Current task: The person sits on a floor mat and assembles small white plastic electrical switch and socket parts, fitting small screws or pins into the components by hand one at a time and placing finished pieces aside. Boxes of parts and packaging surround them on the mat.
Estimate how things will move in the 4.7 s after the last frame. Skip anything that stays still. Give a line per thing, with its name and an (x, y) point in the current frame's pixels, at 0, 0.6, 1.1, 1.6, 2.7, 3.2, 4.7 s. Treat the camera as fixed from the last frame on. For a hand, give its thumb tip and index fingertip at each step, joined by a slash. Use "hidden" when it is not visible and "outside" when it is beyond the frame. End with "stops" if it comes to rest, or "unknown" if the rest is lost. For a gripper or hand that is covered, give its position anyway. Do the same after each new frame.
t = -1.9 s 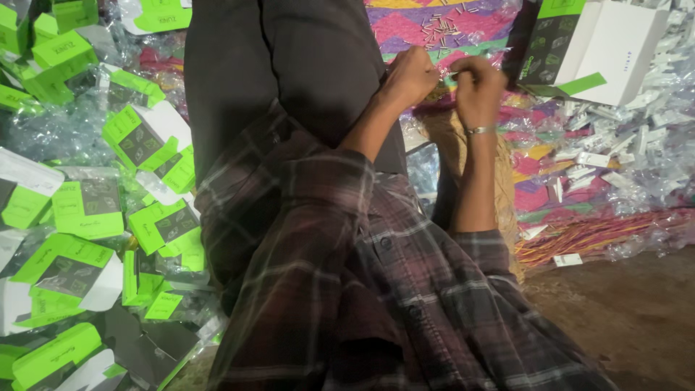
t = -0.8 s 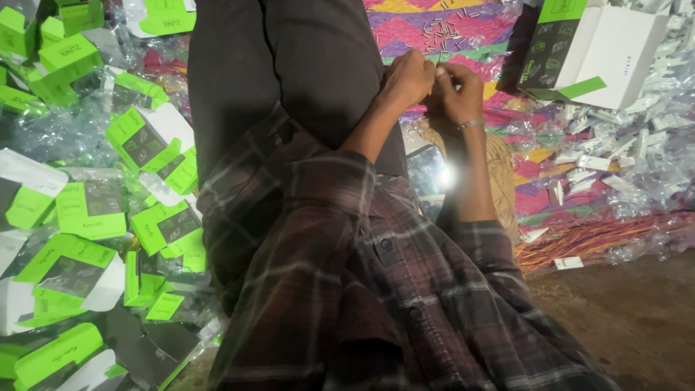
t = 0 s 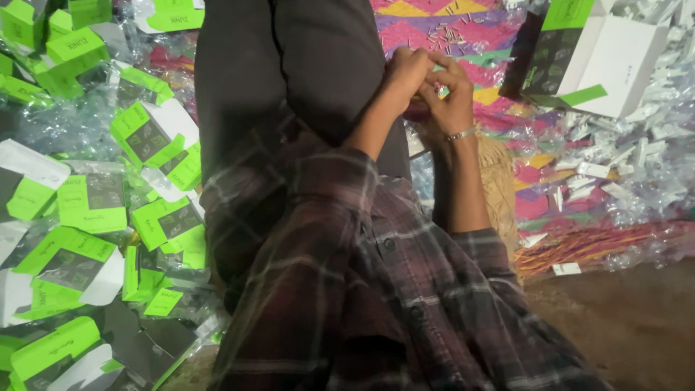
handful of small metal screws: (432, 67) (431, 63) (440, 70) (446, 67) (450, 75) (445, 78) (432, 58)
left hand: (425, 47)/(430, 62) (443, 61)/(438, 68) (434, 61)/(429, 69) (445, 61)/(434, 72) (458, 60)/(439, 76) (446, 58)/(435, 76) (437, 38)/(443, 54)
right hand: (420, 84)/(420, 72) (449, 73)/(448, 56) (458, 69)/(444, 61) (445, 62)/(442, 66) (451, 76)/(454, 75) (457, 71)/(464, 74) (431, 64)/(431, 48)

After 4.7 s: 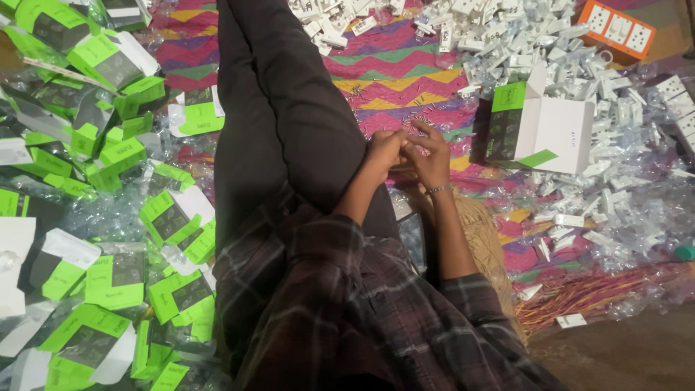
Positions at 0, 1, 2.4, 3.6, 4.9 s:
handful of small metal screws: (406, 139) (409, 157) hidden (414, 142) (414, 149)
left hand: (408, 124)/(415, 136) (407, 162)/(403, 151) (399, 127)/(397, 139) (417, 138)/(417, 147) (413, 144)/(408, 152)
right hand: (406, 144)/(404, 132) (419, 155)/(414, 154) (422, 176)/(425, 174) (419, 143)/(419, 139) (415, 147)/(413, 149)

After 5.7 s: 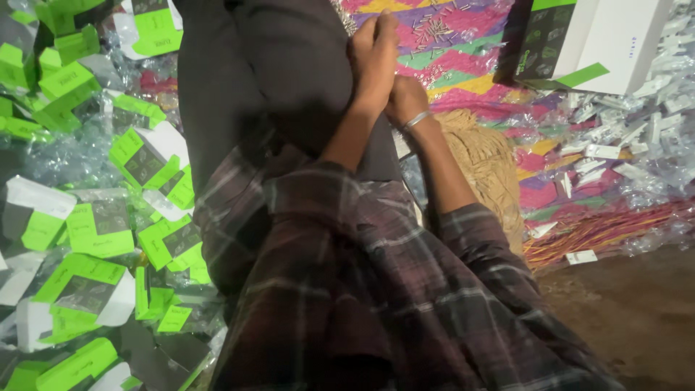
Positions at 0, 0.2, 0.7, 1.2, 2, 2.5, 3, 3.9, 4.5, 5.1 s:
handful of small metal screws: (395, 48) (387, 43) (413, 65) (416, 67) (424, 64) (412, 64) (413, 64) (424, 64) (416, 58) (412, 56)
left hand: (386, 16)/(394, 37) (398, 43)/(405, 33) (413, 51)/(426, 50) (423, 47)/(429, 56) (438, 58)/(435, 70) (421, 59)/(420, 62) (422, 64)/(417, 69) (430, 54)/(424, 65) (434, 54)/(437, 58) (425, 43)/(415, 65)
right hand: (372, 90)/(381, 84) (382, 93)/(389, 85) (416, 65)/(417, 54) (429, 58)/(429, 59) (430, 59)/(428, 48) (443, 51)/(427, 66) (439, 48)/(430, 68) (430, 69)/(433, 66) (438, 67)/(440, 68) (427, 80)/(431, 76)

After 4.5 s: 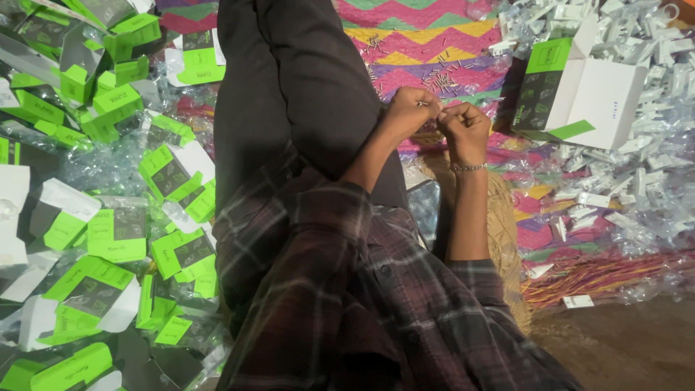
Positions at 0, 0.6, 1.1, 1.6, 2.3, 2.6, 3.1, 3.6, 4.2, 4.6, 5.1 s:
left hand: (441, 102)/(444, 105) (434, 93)/(423, 110) (433, 94)/(419, 108) (434, 93)/(419, 107) (434, 94)/(420, 107) (432, 97)/(420, 108) (434, 96)/(420, 107) (430, 92)/(425, 112) (427, 93)/(419, 116) (422, 85)/(417, 105) (421, 91)/(422, 97)
right hand: (444, 113)/(446, 114) (434, 123)/(437, 120) (433, 106)/(430, 106) (428, 72)/(425, 63) (433, 71)/(432, 70) (429, 75)/(435, 71) (442, 100)/(450, 99) (433, 84)/(433, 87) (464, 97)/(471, 89) (430, 127)/(428, 128) (422, 135)/(415, 127)

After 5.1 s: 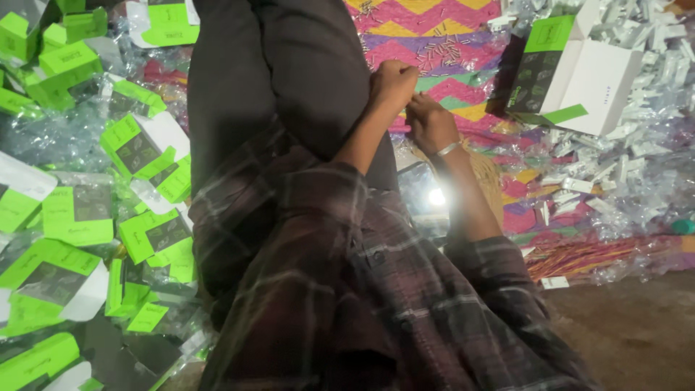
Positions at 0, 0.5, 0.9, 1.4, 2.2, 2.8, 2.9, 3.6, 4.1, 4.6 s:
handful of small metal screws: hidden hidden hidden (394, 46) (381, 48) (405, 69) (409, 78) (428, 84) hidden hidden
left hand: (416, 66)/(416, 73) (401, 42)/(406, 38) (404, 41)/(405, 40) (401, 23)/(411, 37) (378, 45)/(383, 25) (407, 57)/(415, 46) (408, 65)/(415, 56) (426, 82)/(436, 80) (415, 92)/(400, 97) (416, 94)/(409, 96)
right hand: (415, 114)/(408, 105) (419, 109)/(414, 114) (381, 85)/(390, 77) (409, 59)/(410, 47) (388, 64)/(388, 56) (441, 34)/(440, 22) (437, 61)/(440, 41) (438, 76)/(435, 76) (422, 105)/(421, 99) (423, 94)/(418, 94)

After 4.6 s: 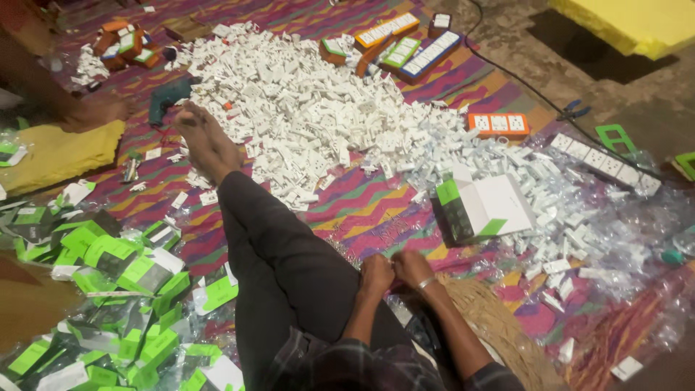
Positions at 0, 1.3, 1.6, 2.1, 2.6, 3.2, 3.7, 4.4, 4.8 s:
left hand: (392, 261)/(388, 264) (389, 246)/(392, 256) (394, 250)/(393, 255) (397, 245)/(399, 248) (380, 239)/(380, 257) (380, 240)/(385, 257) (370, 242)/(381, 252) (391, 246)/(394, 250) (396, 251)/(395, 250)
right hand: (394, 260)/(391, 261) (390, 254)/(388, 250) (394, 256)/(394, 253) (396, 257)/(396, 253) (394, 260)/(398, 268) (380, 246)/(379, 246) (374, 270)/(371, 259) (385, 243)/(384, 241) (393, 251)/(395, 254)

